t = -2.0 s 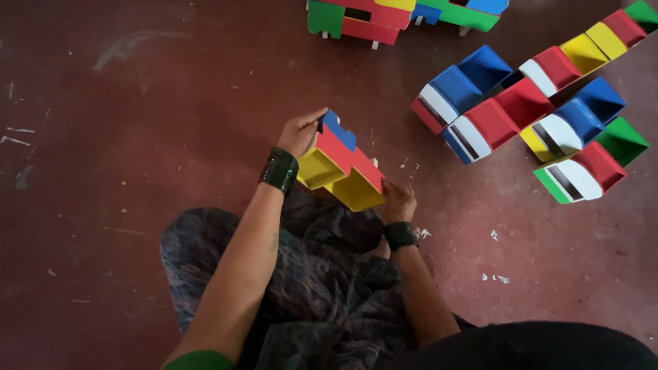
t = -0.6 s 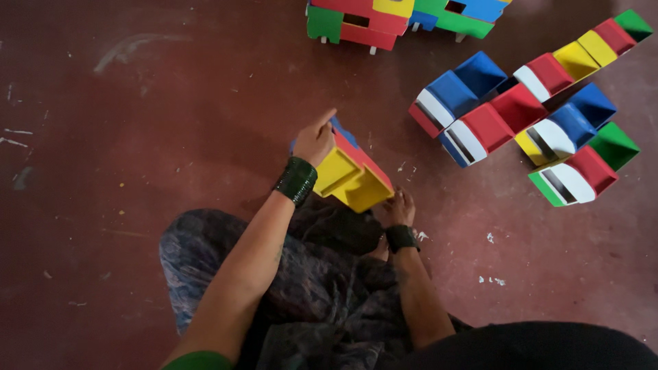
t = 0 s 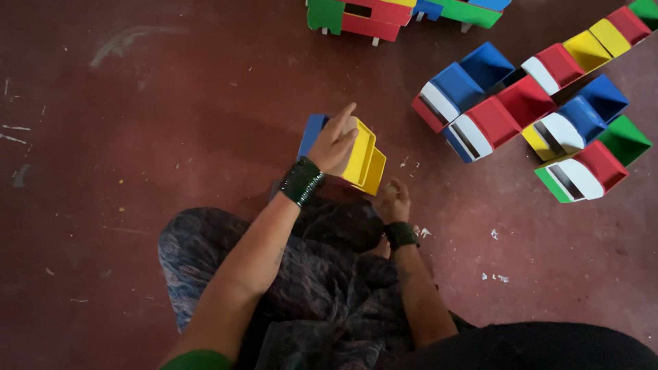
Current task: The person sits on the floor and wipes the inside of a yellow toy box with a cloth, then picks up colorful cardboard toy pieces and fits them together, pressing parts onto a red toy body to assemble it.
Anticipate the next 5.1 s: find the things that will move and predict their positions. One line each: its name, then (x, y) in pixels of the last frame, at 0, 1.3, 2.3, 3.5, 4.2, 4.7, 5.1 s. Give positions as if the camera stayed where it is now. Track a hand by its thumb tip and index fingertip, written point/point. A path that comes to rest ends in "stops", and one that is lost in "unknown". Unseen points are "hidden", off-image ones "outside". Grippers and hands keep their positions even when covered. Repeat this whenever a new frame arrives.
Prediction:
red, blue and yellow toy truck: (350, 156) (335, 161) (357, 157) (368, 158) (380, 155) (376, 145) (363, 135)
small grey cloth: hidden hidden hidden hidden (422, 150) (397, 138) (364, 148)
left hand: (357, 131)/(353, 102) (317, 114)/(310, 106) (343, 126)/(341, 105) (355, 154)/(349, 117) (368, 146)/(354, 126) (369, 143)/(352, 123) (353, 133)/(333, 118)
right hand: (375, 184)/(389, 170) (369, 190)/(368, 189) (392, 172)/(395, 163) (408, 162)/(402, 144) (416, 151)/(426, 148) (389, 158)/(397, 133) (364, 172)/(359, 150)

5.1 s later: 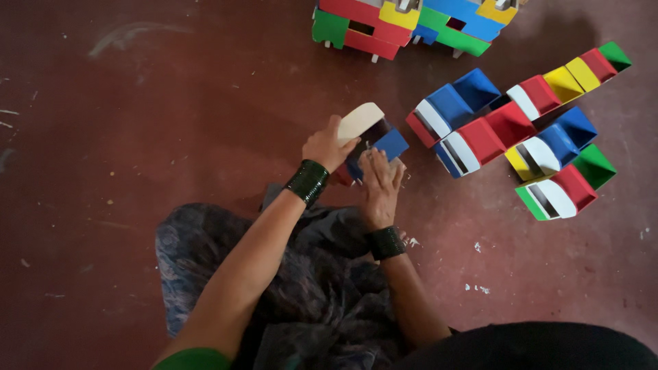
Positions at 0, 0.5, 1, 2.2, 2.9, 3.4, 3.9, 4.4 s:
red, blue and yellow toy truck: (367, 142) (367, 141) (362, 149) (337, 160) (347, 167) (347, 171) (347, 176) (343, 173)
small grey cloth: (368, 154) (390, 158) (412, 162) hidden hidden (383, 178) (384, 169) (362, 181)
left hand: (358, 139)/(339, 124) (355, 137)/(337, 119) (352, 138)/(338, 110) (337, 128)/(321, 114) (355, 139)/(341, 120) (359, 144)/(347, 128) (368, 153)/(354, 134) (359, 148)/(349, 130)
right hand: (367, 177)/(364, 155) (358, 196)/(344, 170) (417, 167)/(417, 151) (369, 185)/(370, 166) (376, 176)/(380, 163) (377, 177)/(384, 169) (377, 173)/(384, 165) (357, 184)/(361, 179)

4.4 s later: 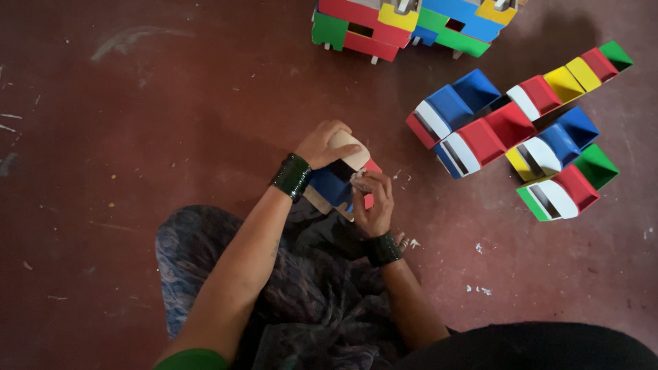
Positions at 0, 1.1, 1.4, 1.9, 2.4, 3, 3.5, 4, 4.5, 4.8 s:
small grey cloth: (361, 182) (381, 171) (378, 176) (356, 181) (353, 186) (366, 191) (374, 189) (377, 186) (383, 180) hidden
left hand: (357, 149)/(348, 132) (364, 153)/(355, 134) (362, 154)/(355, 132) (354, 145)/(345, 129) (354, 141)/(344, 128) (357, 145)/(346, 132) (360, 147)/(349, 133) (361, 153)/(353, 136) (356, 148)/(348, 134) (344, 138)/(335, 130)
right hand: (356, 186)/(359, 180) (385, 171)/(388, 166) (378, 176)/(381, 169) (352, 186)/(354, 179) (348, 187)/(352, 179) (357, 183)/(361, 178) (363, 181)/(366, 177) (368, 178)/(372, 174) (376, 170)/(378, 172) (369, 179)/(372, 181)

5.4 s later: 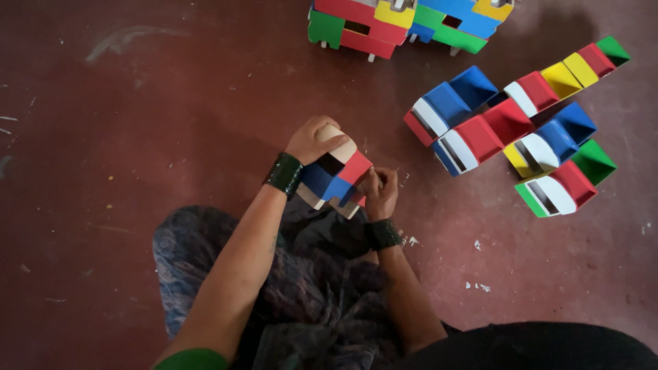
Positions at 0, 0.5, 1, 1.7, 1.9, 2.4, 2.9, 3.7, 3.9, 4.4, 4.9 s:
red, blue and yellow toy truck: (335, 173) (330, 167) (329, 164) (330, 164) (329, 165) (332, 163) (331, 159) (331, 162) (332, 162) (335, 164) (330, 156)
left hand: (344, 139)/(336, 128) (335, 131)/(327, 126) (321, 121)/(317, 120) (329, 125)/(321, 122) (330, 125)/(322, 123) (324, 121)/(317, 120) (315, 116)/(308, 120) (324, 119)/(314, 119) (324, 121)/(315, 120) (336, 124)/(326, 121) (318, 113)/(308, 117)
right hand: (372, 168)/(374, 169) (354, 181)/(358, 177) (360, 180)/(365, 181) (362, 169)/(364, 173) (361, 169)/(363, 171) (352, 183)/(354, 180) (352, 186)/(356, 182) (354, 184)/(357, 178) (354, 185)/(356, 182) (365, 175)/(368, 174) (353, 160)/(363, 140)

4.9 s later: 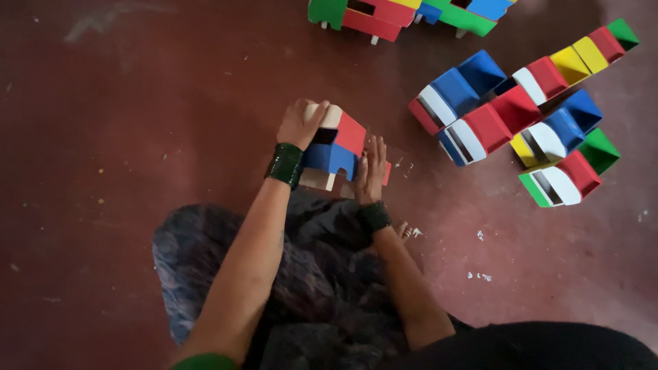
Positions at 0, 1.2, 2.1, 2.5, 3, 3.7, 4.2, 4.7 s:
red, blue and yellow toy truck: (337, 149) (325, 165) (330, 135) (329, 133) (334, 150) stops
small grey cloth: hidden hidden hidden hidden (373, 135) (333, 141) (351, 142) (348, 140)
left hand: (326, 105)/(314, 107) (283, 105)/(279, 98) (290, 101)/(266, 71) (290, 101)/(274, 83) (292, 110)/(284, 101) stops
right hand: (364, 155)/(373, 133) (381, 141)/(380, 135) (370, 142)/(382, 122) (368, 135)/(377, 119) (374, 139)/(377, 122) (320, 151)/(319, 145) (343, 146)/(346, 140) (348, 145)/(352, 135)

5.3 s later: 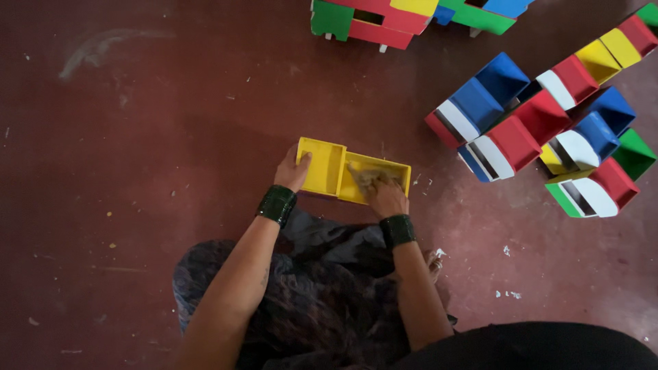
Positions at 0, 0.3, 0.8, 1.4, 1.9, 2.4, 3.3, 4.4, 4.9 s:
small grey cloth: (367, 179) (357, 177) (369, 180) (367, 185) (368, 187) (377, 177) (364, 181) (324, 152) (324, 173)
left hand: (312, 149)/(301, 136) (314, 148)/(303, 134) (315, 148)/(304, 134) (317, 148)/(304, 134) (316, 147)/(302, 137) (317, 149)/(304, 137) (332, 161)/(325, 138) (301, 138)/(311, 131) (298, 136)/(307, 127)
right hand: (369, 183)/(370, 177) (343, 184)/(338, 172) (351, 186)/(345, 179) (358, 180)/(364, 166) (360, 180)/(364, 176) (352, 179)/(362, 160) (356, 191)/(358, 175) (347, 174)/(339, 158) (321, 194)/(327, 165)

